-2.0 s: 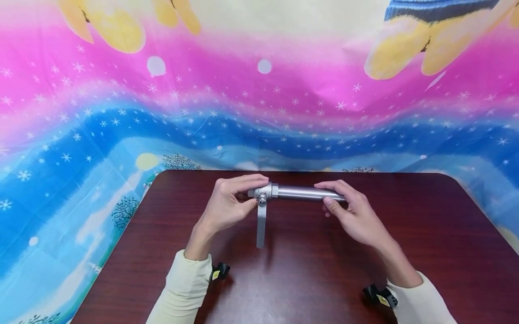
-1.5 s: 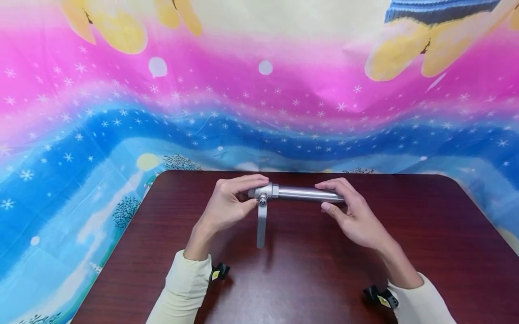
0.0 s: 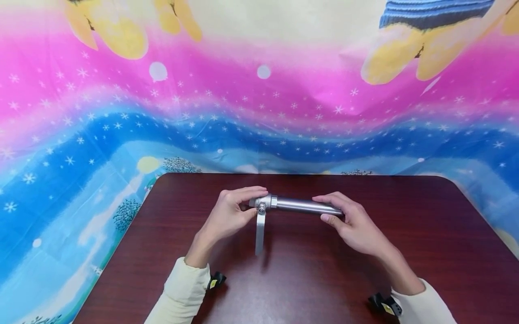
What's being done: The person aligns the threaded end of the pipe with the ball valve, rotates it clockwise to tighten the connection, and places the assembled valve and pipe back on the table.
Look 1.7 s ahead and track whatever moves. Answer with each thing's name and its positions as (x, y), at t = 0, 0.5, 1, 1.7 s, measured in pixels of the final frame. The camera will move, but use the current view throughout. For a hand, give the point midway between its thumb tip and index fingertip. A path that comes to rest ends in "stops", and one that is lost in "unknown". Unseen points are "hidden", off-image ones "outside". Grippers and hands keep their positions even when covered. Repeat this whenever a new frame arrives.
steel ball valve with lever handle: (262, 206) (260, 217) (259, 225) (258, 230)
threaded steel pipe: (309, 207) (306, 218) (302, 227) (301, 233)
left hand: (266, 201) (263, 212) (262, 220) (263, 228)
right hand: (319, 208) (315, 219) (312, 229) (311, 235)

